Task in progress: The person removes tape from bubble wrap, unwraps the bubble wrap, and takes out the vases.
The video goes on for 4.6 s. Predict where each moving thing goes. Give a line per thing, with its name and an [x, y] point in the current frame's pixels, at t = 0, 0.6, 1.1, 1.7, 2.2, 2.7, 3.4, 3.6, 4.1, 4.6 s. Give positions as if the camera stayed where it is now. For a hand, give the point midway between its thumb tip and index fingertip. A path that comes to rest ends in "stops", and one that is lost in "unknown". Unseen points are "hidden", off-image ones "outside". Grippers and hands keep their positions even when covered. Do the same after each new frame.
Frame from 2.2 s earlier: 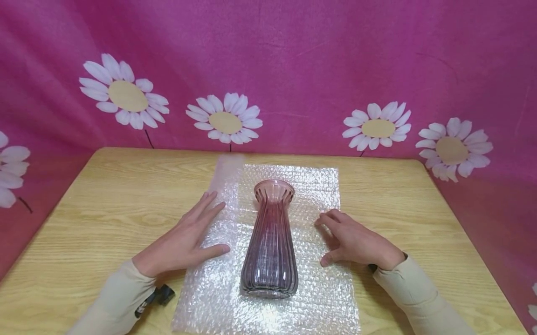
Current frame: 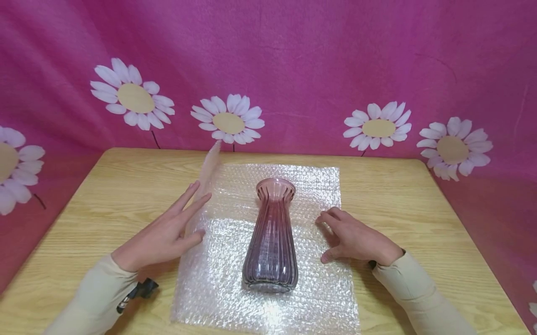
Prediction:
left hand: [215, 210] [208, 210] [198, 207] [200, 207] [200, 204] [198, 196] [205, 194] [205, 192] [206, 195] [203, 202]

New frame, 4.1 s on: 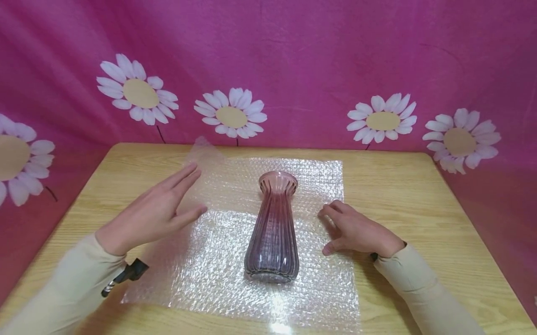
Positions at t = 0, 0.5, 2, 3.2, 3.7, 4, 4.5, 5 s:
left hand: [209, 188] [207, 195] [206, 208] unknown

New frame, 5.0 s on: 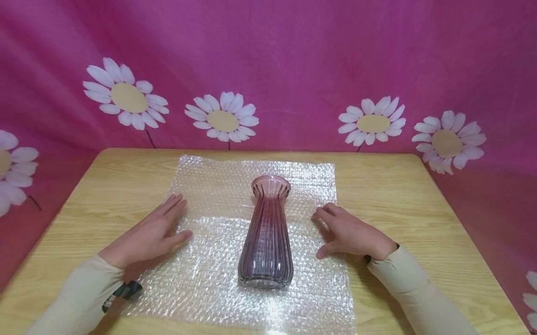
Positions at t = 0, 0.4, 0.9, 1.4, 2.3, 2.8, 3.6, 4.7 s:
left hand: [197, 215] [199, 212] [209, 210] [220, 209] [235, 205] [244, 203] [241, 207] [241, 213]

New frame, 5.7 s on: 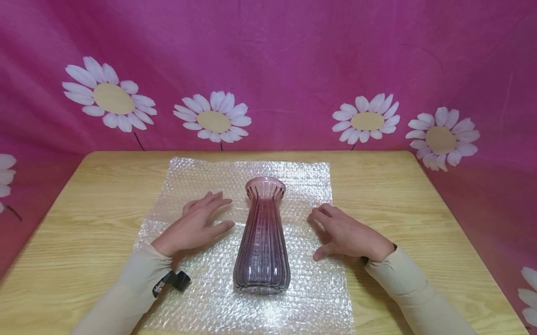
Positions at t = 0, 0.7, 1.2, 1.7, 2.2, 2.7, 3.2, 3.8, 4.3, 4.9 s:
left hand: [237, 210] [247, 206] [252, 202] [257, 201] [260, 201] [260, 200] [261, 202] [263, 203] [264, 204] [269, 203]

